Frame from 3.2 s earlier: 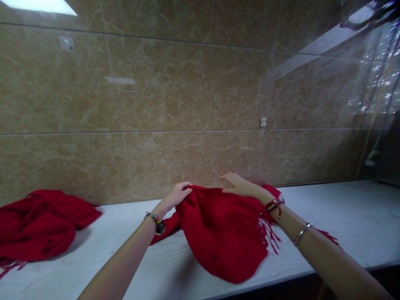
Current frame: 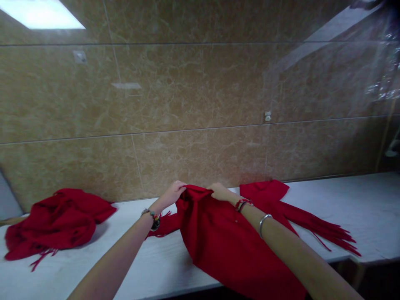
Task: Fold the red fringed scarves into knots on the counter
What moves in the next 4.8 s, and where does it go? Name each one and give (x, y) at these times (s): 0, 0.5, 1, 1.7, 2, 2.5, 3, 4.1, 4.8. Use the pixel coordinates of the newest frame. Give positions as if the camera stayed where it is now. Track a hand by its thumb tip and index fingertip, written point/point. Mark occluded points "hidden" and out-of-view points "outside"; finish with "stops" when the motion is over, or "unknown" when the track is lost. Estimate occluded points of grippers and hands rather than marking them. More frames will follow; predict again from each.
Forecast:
red fringed scarf: (219, 238) (223, 179) (217, 213) (220, 202) (235, 206) (227, 200) (214, 166) (200, 219) (206, 223)
right hand: (213, 192)/(202, 191) (240, 127)/(229, 124) (221, 190)/(214, 180) (216, 154)/(215, 156) (220, 159)/(218, 161) (225, 150)/(224, 152) (242, 123)/(239, 125) (218, 187)/(211, 176) (224, 185)/(221, 180)

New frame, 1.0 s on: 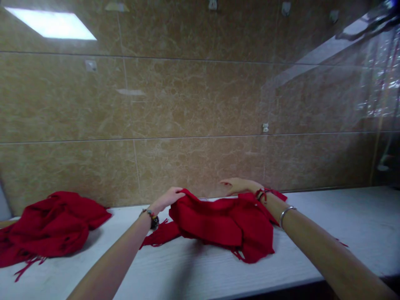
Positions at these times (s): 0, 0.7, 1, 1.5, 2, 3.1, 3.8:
red fringed scarf: (216, 223) (219, 210) (234, 215) (226, 209) (214, 174) (199, 228) (203, 232)
right hand: (220, 198)/(213, 188) (217, 162)/(215, 165) (219, 167)/(217, 170) (225, 158)/(224, 161) (241, 134)/(238, 136) (216, 196)/(210, 184) (222, 194)/(220, 189)

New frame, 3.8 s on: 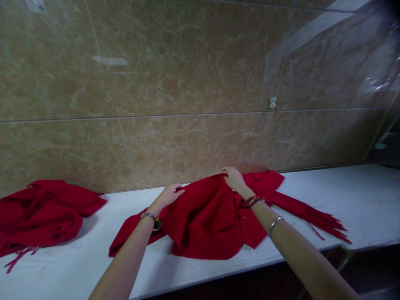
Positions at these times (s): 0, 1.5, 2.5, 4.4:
red fringed scarf: (203, 217) (220, 204) (209, 210) (211, 196)
left hand: (186, 191)/(185, 194) (193, 203)/(198, 197) (174, 174)/(178, 175) (160, 174)/(165, 174)
right hand: (223, 178)/(220, 172) (233, 142)/(229, 146) unknown

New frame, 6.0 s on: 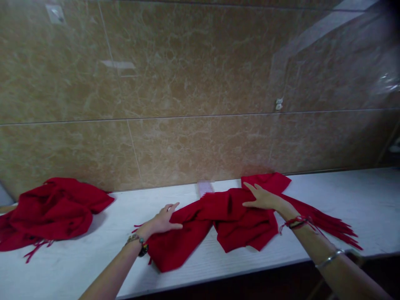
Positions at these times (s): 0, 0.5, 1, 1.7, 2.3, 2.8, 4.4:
red fringed scarf: (212, 212) (204, 208) (164, 204) (170, 203) (165, 206) (150, 205) (191, 189)
left hand: (179, 225)/(178, 206) (172, 210)/(175, 207) (130, 197)/(133, 190) (147, 198)/(150, 193) (169, 203)/(170, 193) (132, 199)/(133, 188) (123, 201)/(123, 189)

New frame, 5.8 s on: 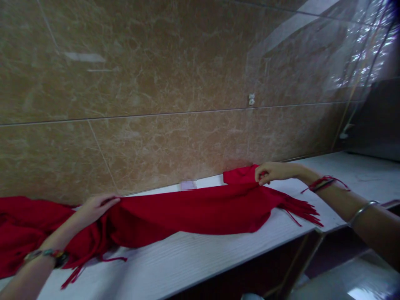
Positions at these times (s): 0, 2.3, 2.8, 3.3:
red fringed scarf: (175, 213) (173, 212) (182, 221) (185, 225)
left hand: (118, 194)/(118, 199) (107, 168)/(105, 176) (138, 191)/(136, 196) (170, 216)/(167, 205)
right hand: (260, 183)/(260, 184) (248, 147)/(250, 145) (234, 170)/(231, 169) (218, 202)/(216, 191)

